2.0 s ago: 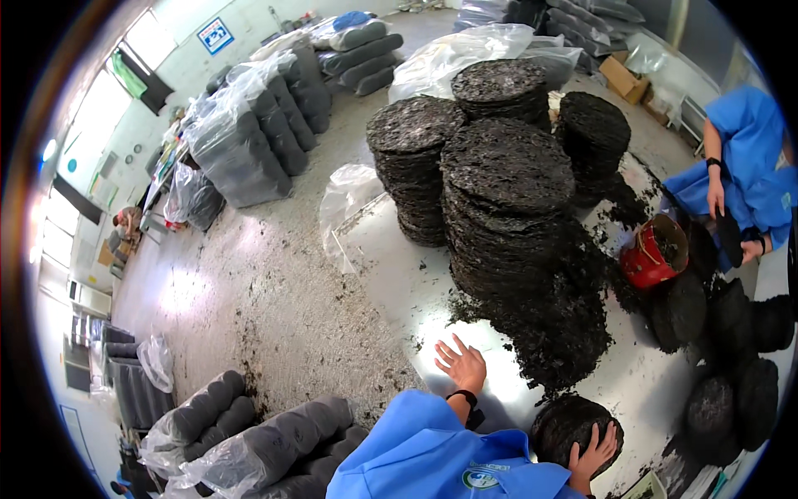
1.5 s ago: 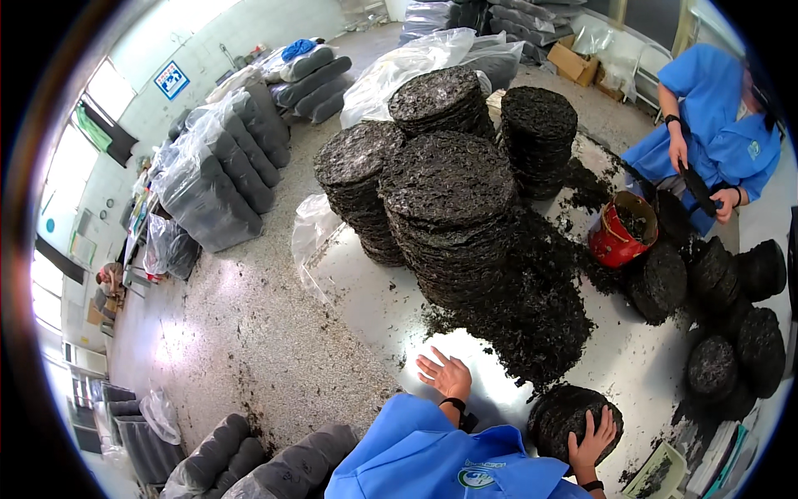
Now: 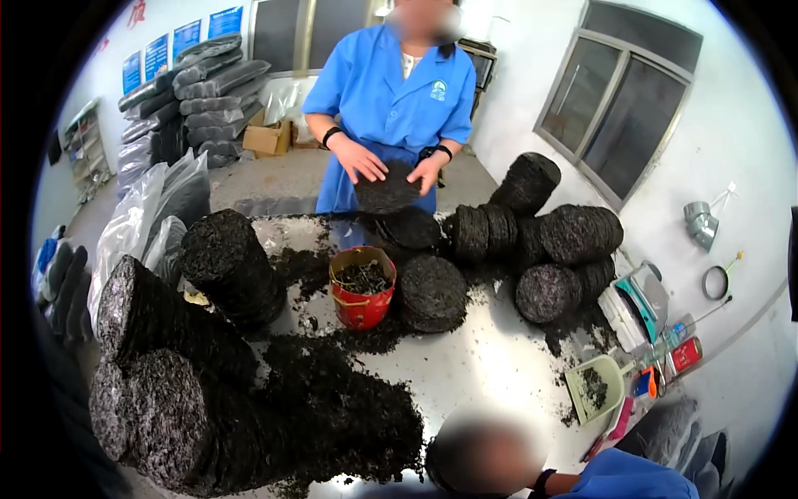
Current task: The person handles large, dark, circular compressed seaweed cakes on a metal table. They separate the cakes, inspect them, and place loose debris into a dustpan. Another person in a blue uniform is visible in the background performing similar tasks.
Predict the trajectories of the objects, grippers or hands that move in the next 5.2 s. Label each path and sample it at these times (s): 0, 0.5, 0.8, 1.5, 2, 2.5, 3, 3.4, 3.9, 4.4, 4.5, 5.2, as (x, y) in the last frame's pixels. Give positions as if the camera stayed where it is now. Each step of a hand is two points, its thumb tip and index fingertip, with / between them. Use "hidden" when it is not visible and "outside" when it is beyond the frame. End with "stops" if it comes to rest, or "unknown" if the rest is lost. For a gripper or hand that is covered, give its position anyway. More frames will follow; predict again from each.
round dark seaweed cake: (474, 457) (474, 457) (474, 457) (474, 457) (474, 457) (474, 457) (474, 457) (474, 457) (474, 457) (474, 457) (477, 453) (490, 449)
right hand: (479, 491)/(473, 469) (476, 479)/(473, 455) (473, 472)/(469, 448) (470, 459)/(469, 436) (474, 471)/(471, 445) unknown

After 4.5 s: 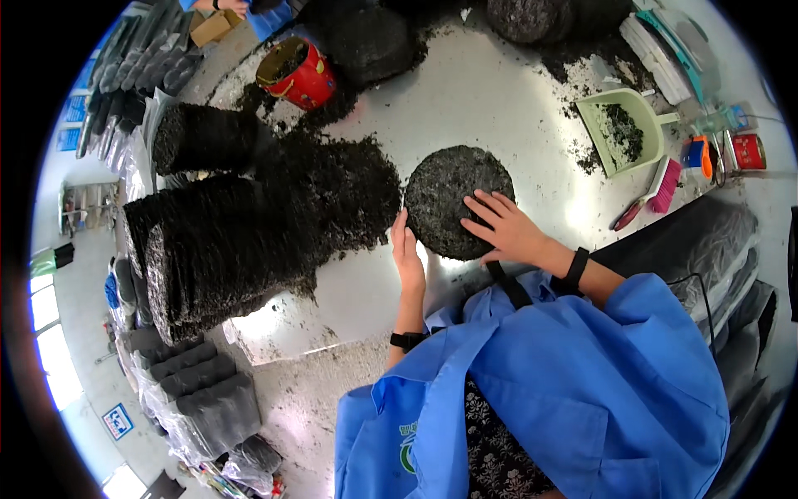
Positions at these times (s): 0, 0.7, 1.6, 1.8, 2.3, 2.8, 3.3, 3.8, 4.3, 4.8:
round dark seaweed cake: (459, 202) (473, 196) (458, 174) (465, 179) (459, 179) (455, 174) (429, 183) (432, 178) (357, 222) (357, 222)
pale green dustpan: (621, 130) (621, 130) (621, 130) (621, 130) (621, 130) (621, 130) (621, 132) (600, 151) stops
left hand: (408, 229)/(404, 211) (441, 238)/(423, 212) (411, 229)/(416, 219) (423, 235)/(420, 233) (415, 240)/(416, 226) (429, 222)/(417, 203) (409, 229)/(397, 210) (414, 227)/(401, 212) (354, 268)/(343, 245) (350, 282)/(341, 251)
right hand: (484, 245)/(468, 221) (477, 252)/(476, 217) (527, 216)/(523, 195) (530, 197)/(534, 163) (544, 193)/(536, 168) (515, 182)/(506, 175) (620, 160)/(636, 171) (598, 194)/(610, 190) (516, 246)/(512, 215) (506, 244)/(490, 219)

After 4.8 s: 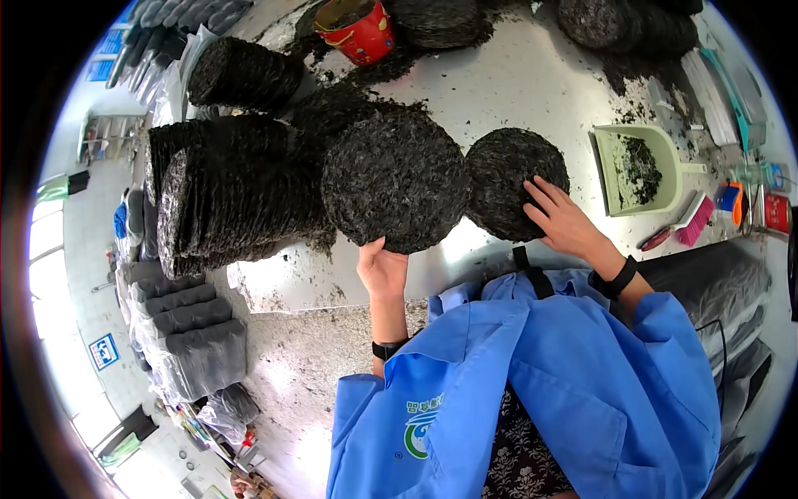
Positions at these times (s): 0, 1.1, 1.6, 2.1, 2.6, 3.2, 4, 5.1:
round dark seaweed cake: (395, 182) (446, 173) (426, 215) (411, 249) (411, 249) hidden hidden hidden
round dark seaweed cake: (515, 183) (513, 175) (474, 192) (412, 248) stops
round dark seaweed cake: hidden hidden (545, 178) (545, 178) (530, 181) (496, 187) (511, 212) (517, 226)
left hand: (379, 241)/(374, 209) (427, 224)/(425, 193) (422, 230)/(413, 207) (377, 273)/(356, 273) (410, 231)/(399, 215) (441, 214)/(437, 192) (418, 232)/(431, 196) (452, 217)/(455, 188)
right hand: (541, 236)/(530, 207) (575, 161)/(559, 151) (544, 176)/(545, 163) (570, 211)/(577, 209) (534, 241)/(534, 212) (542, 237)/(545, 205) (559, 174)/(554, 154) (523, 191)/(528, 186)

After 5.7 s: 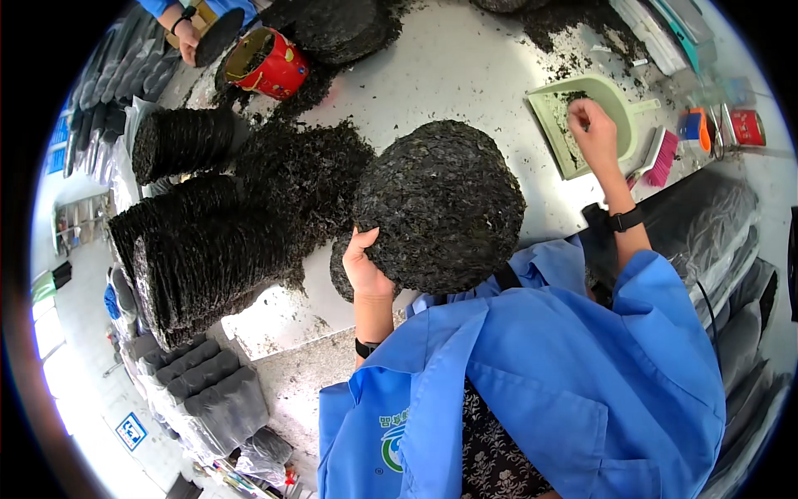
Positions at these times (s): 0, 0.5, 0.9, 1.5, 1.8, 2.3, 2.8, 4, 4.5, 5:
round dark seaweed cake: (439, 212) (417, 183) (373, 233) (370, 273) stops
round dark seaweed cake: (442, 199) (442, 199) (442, 199) (445, 183) (463, 138) (441, 169) (376, 193) (367, 188) (389, 184) (379, 182)
left hand: (374, 232)/(372, 202) (345, 225)/(359, 196) (354, 272)/(341, 256) (346, 284)/(326, 277) (346, 265)/(327, 253) (386, 220)/(374, 201) (407, 236)/(406, 204) (394, 231)/(399, 204) (421, 243)/(416, 220) (398, 235)/(404, 209)
right hand: (569, 119)/(568, 112) (488, 181)/(485, 164) (473, 187)/(472, 164) (472, 228)/(465, 200) (522, 162)/(516, 149) (523, 143)/(506, 140) (463, 182)/(448, 176) (467, 183)/(471, 180) (462, 203)/(459, 198) (534, 125)/(531, 124)

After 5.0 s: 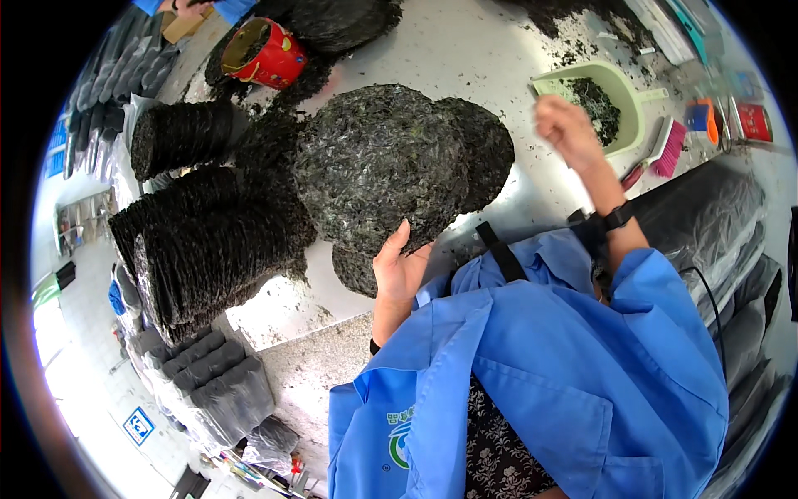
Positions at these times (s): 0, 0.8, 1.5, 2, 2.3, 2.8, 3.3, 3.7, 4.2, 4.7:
round dark seaweed cake: (380, 170) (450, 188) (429, 175) (423, 178) (398, 165) (363, 172) (370, 165) (370, 163) (367, 184) (367, 249)
left hand: (401, 224)/(407, 196) (393, 242)/(424, 197) (386, 226)/(363, 203) (373, 232)/(359, 210) (360, 242)/(366, 205) (394, 229)/(402, 196) (403, 226)/(411, 194) (393, 222)/(407, 198) (385, 242)/(385, 223) (387, 305)/(384, 277)
right hand: (542, 111)/(539, 111) (504, 128)/(479, 123) (501, 137)/(480, 134) (505, 127)/(486, 136) (486, 150)/(474, 156) (455, 207)/(452, 197) (464, 195)/(458, 192) (554, 114)/(551, 112) (556, 132)/(563, 120) (487, 206)/(470, 173)

